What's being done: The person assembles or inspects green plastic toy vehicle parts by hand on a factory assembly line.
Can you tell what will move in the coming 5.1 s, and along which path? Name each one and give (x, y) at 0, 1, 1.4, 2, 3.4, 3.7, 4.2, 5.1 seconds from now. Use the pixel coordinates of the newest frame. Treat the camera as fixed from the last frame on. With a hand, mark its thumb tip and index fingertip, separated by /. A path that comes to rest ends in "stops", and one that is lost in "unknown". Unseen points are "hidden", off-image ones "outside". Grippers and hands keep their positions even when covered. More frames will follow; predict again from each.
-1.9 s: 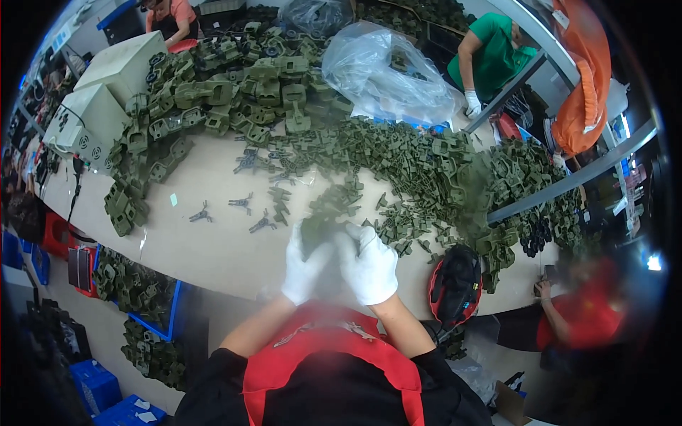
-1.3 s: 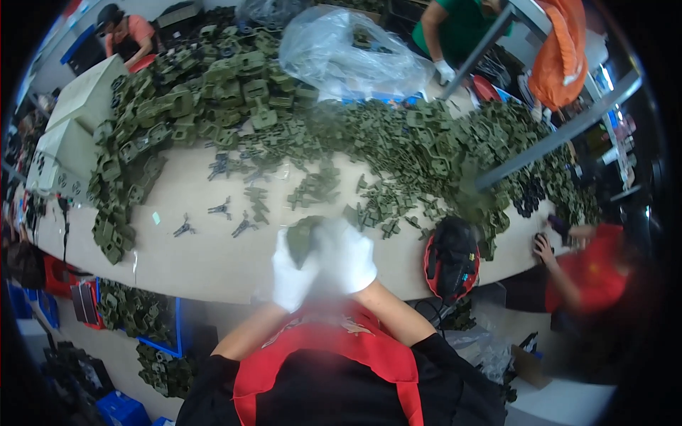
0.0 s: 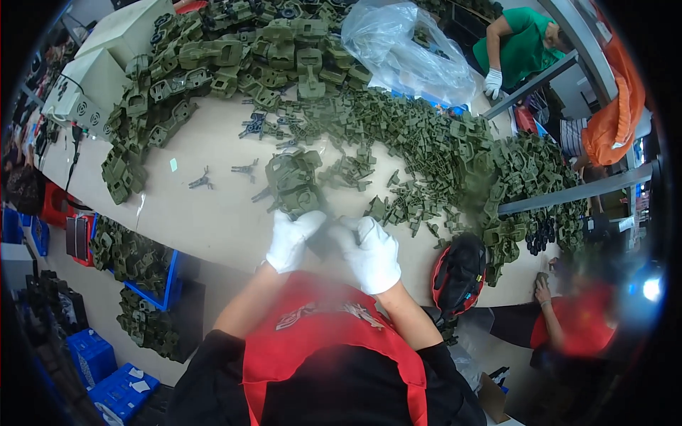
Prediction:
green toy vehicle body: (298, 194) (293, 207) (292, 208) (304, 193) (354, 248) (358, 244) (353, 249) (372, 240)
green toy side panel: (373, 227) (369, 224) (333, 214) (321, 205) (360, 246) (362, 238) (359, 242) (376, 237)
left hand: (316, 217)/(314, 194) (295, 205)/(298, 193) (260, 202)/(297, 194) (280, 216)/(312, 176) (351, 276)/(341, 232) (364, 260)/(360, 240) (361, 271)/(357, 229) (349, 260)/(331, 201)
right hand: (333, 236)/(346, 229) (370, 218)/(381, 215) (335, 220)/(347, 212) (333, 204)/(331, 185) (361, 272)/(366, 233) (365, 242)/(365, 214) (347, 267)/(365, 215) (386, 239)/(396, 213)

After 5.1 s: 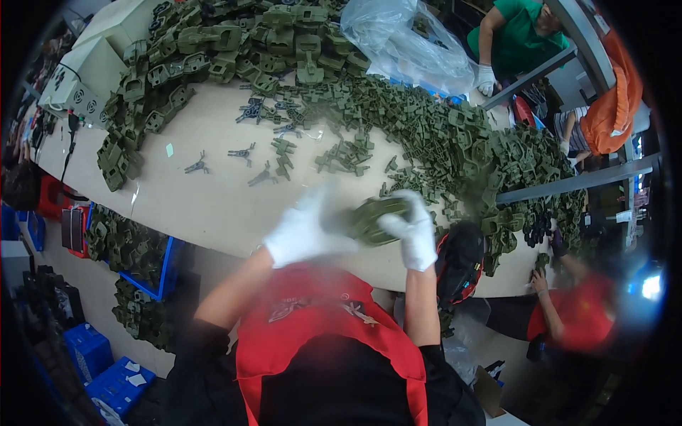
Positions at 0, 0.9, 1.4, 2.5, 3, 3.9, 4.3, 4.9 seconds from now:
green toy vehicle body: (369, 222) (338, 216) (343, 218) hidden hidden hidden hidden hidden
green toy side panel: (373, 219) (340, 215) (344, 215) hidden hidden hidden hidden hidden
green toy vehicle body: hidden hidden hidden hidden hidden (267, 150) (331, 163) (305, 221)
green toy side panel: hidden hidden hidden hidden hidden (280, 154) (344, 166) (315, 225)
left hand: (345, 242)/(327, 182) (340, 237)/(326, 183) (337, 230)/(339, 191) (262, 182)/(248, 176) (149, 84)/(112, 89) (263, 144)/(269, 145) (306, 186)/(304, 167) (307, 251)/(299, 205)
right hand: (383, 221)/(394, 194) (344, 218)/(338, 187) (345, 224)/(348, 198) (535, 148)/(540, 142) (447, 168)/(443, 168) (327, 191)/(333, 173) (333, 187)/(347, 164) (314, 250)/(316, 222)

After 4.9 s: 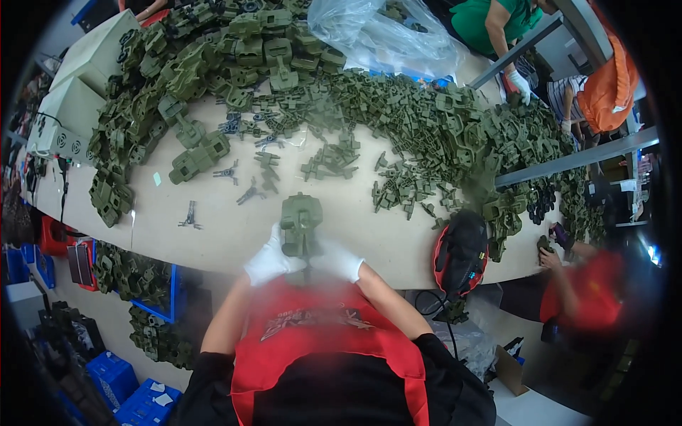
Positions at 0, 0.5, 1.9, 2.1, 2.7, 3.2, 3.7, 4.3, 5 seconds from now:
green toy vehicle body: (299, 232) (269, 219) (277, 231) (248, 252) (241, 256) (251, 249) (248, 238) (282, 237) (297, 242)
green toy side panel: (311, 232) (335, 209) (311, 219) stops
left hand: (304, 263)/(290, 217) (269, 251)/(280, 209) (271, 218)/(275, 208) (237, 240)/(239, 231) (239, 255)/(241, 239) (252, 248)/(253, 232) (257, 241)/(243, 222) (294, 244)/(280, 224) (304, 257)/(305, 240)
right hand: (311, 260)/(312, 230) (342, 227)/(349, 221) (355, 195)/(354, 184) (332, 195)/(330, 187) (286, 152)/(289, 149) (288, 153)/(294, 152) (277, 226)/(269, 220) (298, 224)/(305, 218) (366, 197)/(378, 191)

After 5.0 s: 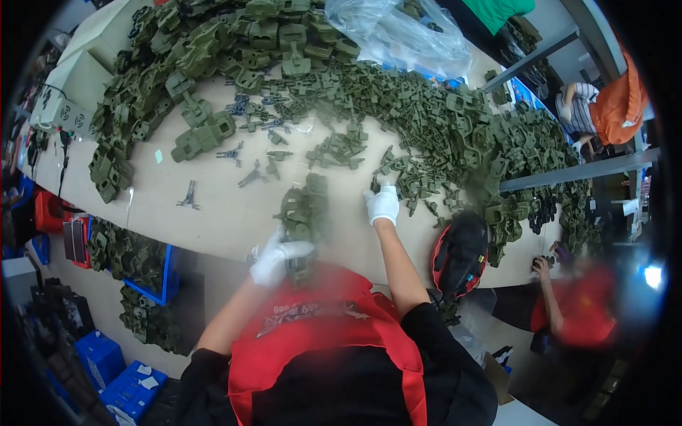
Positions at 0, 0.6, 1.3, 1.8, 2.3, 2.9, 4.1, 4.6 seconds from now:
green toy vehicle body: (298, 229) (258, 204) (265, 201) (265, 200) (277, 204) (274, 193) (315, 238) (326, 251)
green toy side panel: (317, 200) (317, 200) (317, 200) (325, 190) (286, 211) (279, 199) (315, 238) (328, 253)
left hand: (305, 244)/(307, 228) (278, 216)/(276, 203) (286, 218)/(283, 204) (253, 207)/(264, 189) (262, 225)/(272, 183) (275, 194)/(284, 171) (328, 267)/(300, 221) (342, 274)/(314, 234)
right hand: (371, 190)/(383, 185) (303, 237)/(313, 229) (300, 233)/(307, 229) (328, 186)/(333, 169) (305, 209)/(299, 187) (299, 189)/(294, 161) (320, 263)/(311, 213) (333, 269)/(319, 229)

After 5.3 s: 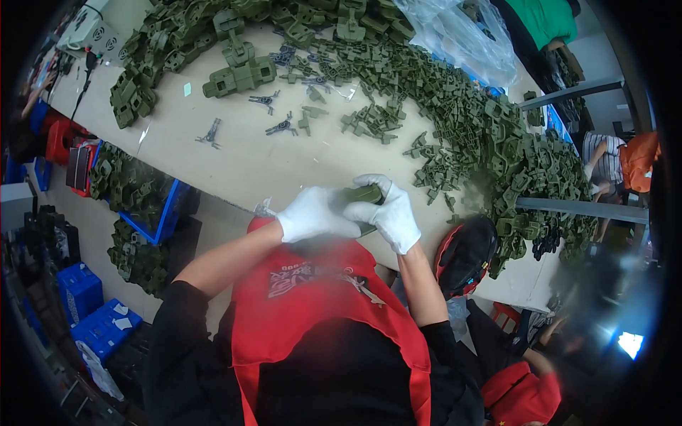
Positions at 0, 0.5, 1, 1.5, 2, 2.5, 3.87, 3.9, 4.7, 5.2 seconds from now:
green toy vehicle body: (357, 202) (348, 193) (344, 216) (338, 213) (418, 167) hidden hidden hidden hidden hidden
green toy side panel: (362, 196) (351, 188) (347, 214) (346, 211) (427, 169) hidden hidden hidden hidden hidden
green toy vehicle body: (240, 78) (240, 78) (240, 78) (240, 78) (240, 78) (240, 78) (330, 169) (330, 170) (312, 172) (330, 166)
green toy side panel: hidden hidden hidden hidden hidden hidden (355, 164) (358, 165) (370, 145) (370, 145)
left hand: (359, 228)/(353, 202) (330, 201)/(324, 163) (336, 227)/(334, 192) (331, 235)/(331, 182) (360, 173)/(355, 131) (267, 136)/(246, 123) (337, 198)/(328, 165) (336, 201)/(327, 167) (308, 152)/(318, 149) (343, 180)/(337, 147)
right hand: (349, 212)/(354, 184) (391, 192)/(395, 178) (335, 221)/(330, 187) (339, 252)/(347, 185) (404, 169)/(402, 164) (567, 171)/(562, 171) (331, 201)/(343, 162) (329, 204)/(341, 164) (384, 152)/(392, 146) (362, 157)/(368, 152)

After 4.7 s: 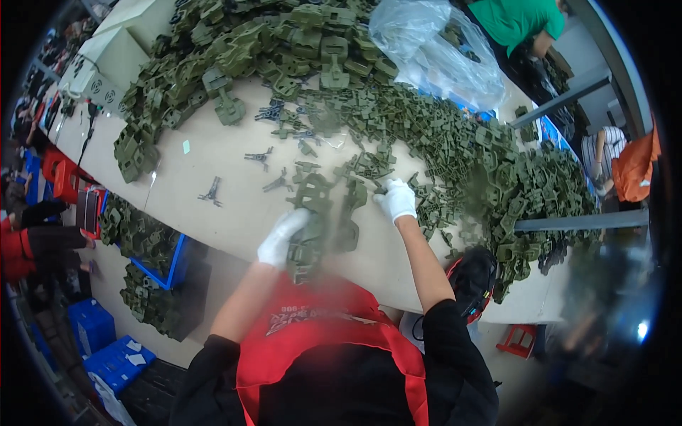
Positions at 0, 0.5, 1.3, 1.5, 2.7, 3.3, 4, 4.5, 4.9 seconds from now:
green toy vehicle body: (308, 226) (323, 223) (324, 224) (313, 240) (288, 232) (289, 226) (290, 224) (279, 221) (288, 219)
green toy side panel: (350, 213) (350, 213) (350, 213) (350, 213) (350, 213) (350, 213) (346, 215) (319, 216) (288, 232)
left hand: (300, 213)/(311, 205) (333, 239)/(325, 208) (334, 242)/(327, 217) (316, 235)/(329, 226) (305, 250)/(296, 224) (306, 244)/(305, 222) (268, 214)/(295, 207) (250, 212)/(281, 204) (274, 222)/(278, 204)
right hand: (378, 197)/(385, 190) (349, 215)/(356, 209) (342, 216)/(346, 214) (392, 192)/(407, 189) (323, 274)/(328, 267) (328, 267)/(330, 262) (351, 208)/(363, 204) (323, 211)/(331, 205) (312, 222)/(306, 209)

